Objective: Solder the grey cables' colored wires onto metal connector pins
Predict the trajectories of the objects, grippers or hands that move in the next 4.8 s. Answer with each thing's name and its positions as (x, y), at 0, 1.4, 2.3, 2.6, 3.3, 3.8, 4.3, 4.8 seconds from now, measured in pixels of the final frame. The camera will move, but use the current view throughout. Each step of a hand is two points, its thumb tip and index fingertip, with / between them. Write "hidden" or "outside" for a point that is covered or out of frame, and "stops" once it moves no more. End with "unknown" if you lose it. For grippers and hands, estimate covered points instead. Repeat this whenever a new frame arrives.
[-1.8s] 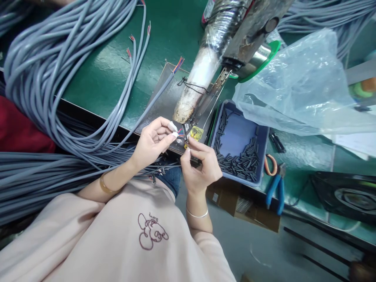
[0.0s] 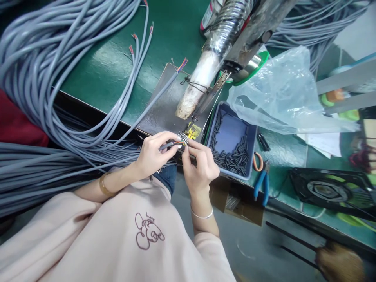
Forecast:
grey cable with metal connector: (180, 142) (183, 132) (182, 137) (182, 139) (183, 138) (181, 137) (181, 131) (183, 130)
left hand: (176, 144)/(179, 143) (177, 134)/(180, 137) (180, 139)/(179, 141) (179, 144)/(180, 142) (179, 141)/(178, 145) (177, 140)/(176, 142) (174, 135)/(177, 138) (176, 134)/(179, 137)
right hand: (186, 147)/(185, 152) (190, 139)/(189, 145) (192, 139)/(191, 146) (193, 140)/(192, 147) (191, 141)/(191, 147) (189, 142)/(188, 148) (186, 139)/(186, 145) (187, 138)/(187, 144)

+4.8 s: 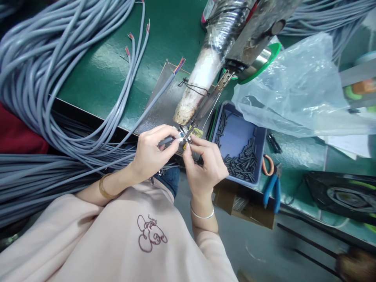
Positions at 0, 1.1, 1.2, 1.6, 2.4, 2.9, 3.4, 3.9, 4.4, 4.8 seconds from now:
grey cable with metal connector: (182, 136) (182, 138) (182, 138) (182, 136) (183, 137) (184, 154) (180, 168) (183, 164) (180, 157) (175, 149)
left hand: (174, 140)/(178, 143) (174, 140)/(178, 144) (174, 141)/(179, 146) (175, 140)/(179, 145) (175, 141)/(178, 147) (181, 159)/(176, 154) (179, 174)/(174, 168) (178, 168)/(180, 171) (176, 164)/(176, 165) (179, 156)/(167, 153)
right hand: (187, 144)/(187, 151) (186, 146)/(186, 156) (186, 145)/(188, 156) (185, 144)/(186, 152) (186, 146)/(187, 157) (195, 162)/(197, 165) (185, 161)/(190, 167) (191, 162)/(192, 168) (183, 164)/(182, 169) (193, 163)/(193, 162)

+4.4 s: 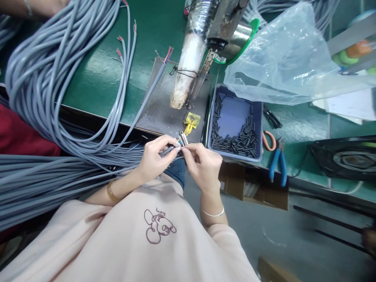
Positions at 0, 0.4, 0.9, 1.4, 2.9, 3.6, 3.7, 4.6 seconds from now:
grey cable with metal connector: (180, 142) (175, 135) (180, 125) (180, 122) stops
left hand: (178, 148)/(178, 149) (179, 140)/(169, 139) (181, 130)/(173, 130) (182, 127)/(171, 126) stops
right hand: (184, 147)/(185, 153) (194, 145)/(193, 143) (186, 134)/(186, 139) (187, 131)/(184, 135) (187, 131)/(187, 137) (186, 130)/(184, 135) (185, 130)/(184, 134) (187, 131)/(187, 137)

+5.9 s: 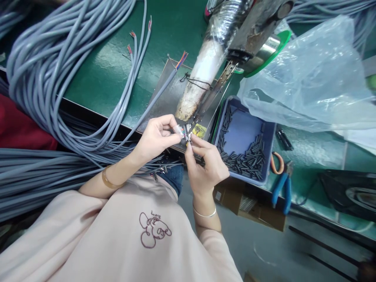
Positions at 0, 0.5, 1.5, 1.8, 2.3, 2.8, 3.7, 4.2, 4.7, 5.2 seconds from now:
grey cable with metal connector: (184, 134) (185, 133) (182, 140) (175, 149) (162, 149) (172, 149) (184, 136) (185, 132) stops
yellow clip with pad: (200, 132) (200, 132) (200, 132) (197, 134) (190, 138) stops
left hand: (182, 139)/(176, 135) (185, 138)/(177, 135) (179, 147)/(174, 144) (171, 156)/(168, 153) (162, 158)/(156, 153) (170, 156)/(167, 154) (182, 143)/(177, 141) (182, 139)/(179, 137) stops
right hand: (189, 144)/(187, 152) (188, 143)/(188, 149) (207, 151)/(205, 152) (190, 133)/(199, 148) (187, 148)/(194, 160) (190, 143)/(194, 155) (191, 148)/(192, 154) (193, 145)/(193, 152) stops

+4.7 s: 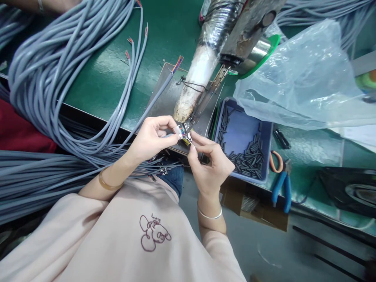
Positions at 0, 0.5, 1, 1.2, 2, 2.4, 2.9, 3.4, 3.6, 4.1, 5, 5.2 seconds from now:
grey cable with metal connector: (183, 132) (183, 133) (183, 133) (183, 132) (182, 135) (183, 133) (183, 132) (184, 133) (183, 134) (183, 133) (181, 139) (181, 139)

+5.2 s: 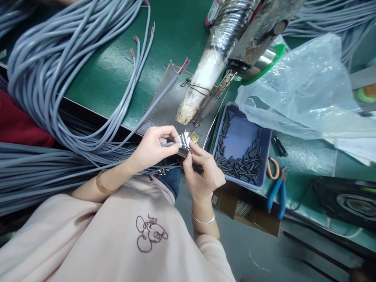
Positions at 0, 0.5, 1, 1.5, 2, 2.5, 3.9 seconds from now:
grey cable with metal connector: (183, 141) (182, 143) (181, 144) (181, 155) (155, 168) (99, 163) hidden
left hand: (178, 148)/(177, 147) (178, 149)/(176, 149) (179, 151)/(175, 150) (174, 160)/(178, 161) (149, 171)/(154, 173) (99, 175)/(102, 169) (84, 195)/(74, 192)
right hand: (188, 152)/(188, 159) (186, 154)/(186, 160) (186, 155)/(186, 161) (186, 163)/(186, 168) (213, 191)/(222, 184) (221, 191)/(222, 189) (188, 161)/(191, 157)

